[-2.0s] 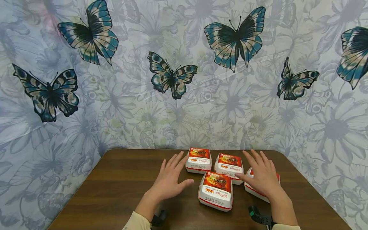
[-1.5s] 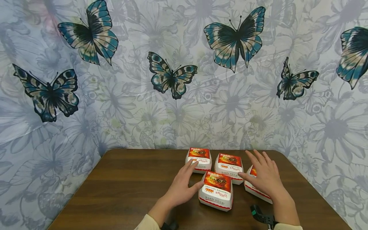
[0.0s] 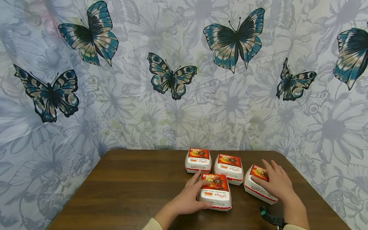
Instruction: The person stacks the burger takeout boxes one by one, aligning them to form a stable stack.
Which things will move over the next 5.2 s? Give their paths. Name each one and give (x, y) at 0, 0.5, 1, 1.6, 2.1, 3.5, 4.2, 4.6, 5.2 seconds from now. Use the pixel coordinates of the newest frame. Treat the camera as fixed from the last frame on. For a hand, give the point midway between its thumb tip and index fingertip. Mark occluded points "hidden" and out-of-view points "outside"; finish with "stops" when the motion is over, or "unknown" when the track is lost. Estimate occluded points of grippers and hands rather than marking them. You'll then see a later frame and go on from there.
red and white burger box: (214, 192) (213, 191) (210, 192) (201, 190) stops
red and white burger box: (260, 185) (260, 185) (262, 185) (261, 185) (261, 185) (261, 182) (261, 172) (256, 169) (239, 168)
left hand: (213, 196) (208, 198) (205, 199) (193, 195) (190, 191) (191, 186) stops
right hand: (259, 170) (263, 173) (263, 179) (263, 181) (263, 182) (265, 179) (265, 170) (260, 167) (240, 168)

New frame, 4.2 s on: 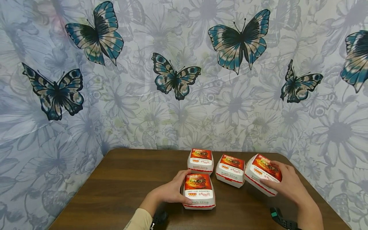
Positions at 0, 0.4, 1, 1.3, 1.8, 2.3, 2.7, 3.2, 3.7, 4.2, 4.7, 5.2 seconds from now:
red and white burger box: (198, 191) (199, 191) (200, 191) (200, 191) (200, 192) (200, 196) (200, 200) (202, 202) (202, 202) (199, 203) stops
red and white burger box: (263, 174) (258, 171) (241, 170) (230, 172) (221, 176) (215, 178) (209, 179) (203, 179) stops
left hand: (192, 186) (193, 187) (193, 186) (193, 186) (194, 186) (194, 186) (194, 185) (192, 182) (191, 181) (193, 174) stops
right hand: (268, 172) (262, 169) (242, 169) (231, 171) (221, 174) (215, 177) (209, 177) (204, 178) (204, 178) (201, 179) (207, 173) (222, 165)

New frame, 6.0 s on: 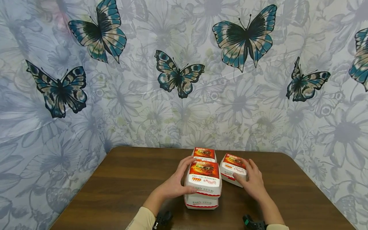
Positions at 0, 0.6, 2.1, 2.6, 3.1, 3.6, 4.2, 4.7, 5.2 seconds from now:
red and white burger box: (204, 178) (204, 178) (204, 178) (204, 178) (204, 178) (204, 179) (203, 183) (203, 185) (205, 189)
red and white burger box: (234, 169) (235, 171) (236, 174) (237, 166) (235, 156) (227, 156) (217, 166) (210, 167) (206, 166)
right hand: (239, 167) (238, 172) (242, 175) (245, 167) (244, 160) (238, 160) (228, 165) (222, 165) (218, 165)

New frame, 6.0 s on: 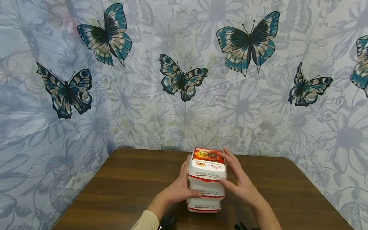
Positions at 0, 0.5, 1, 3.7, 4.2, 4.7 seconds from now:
left hand: (196, 174) (196, 172) (196, 172) (192, 167) stops

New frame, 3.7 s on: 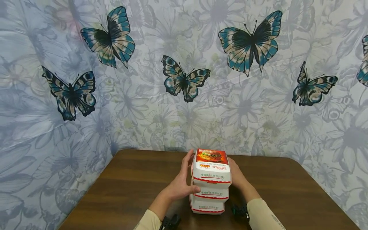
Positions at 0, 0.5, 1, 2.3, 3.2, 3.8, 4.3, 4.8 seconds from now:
red and white burger box: hidden hidden hidden (235, 159) (243, 153) (243, 149) (240, 145) (235, 146)

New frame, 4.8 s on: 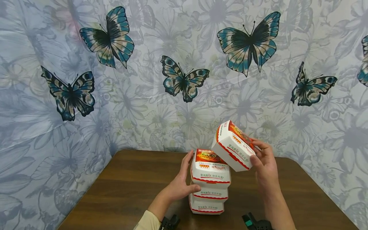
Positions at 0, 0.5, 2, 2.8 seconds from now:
red and white burger box: (233, 146) (224, 151) (213, 151) (211, 150)
right hand: (253, 148) (242, 150) (227, 153) (230, 152)

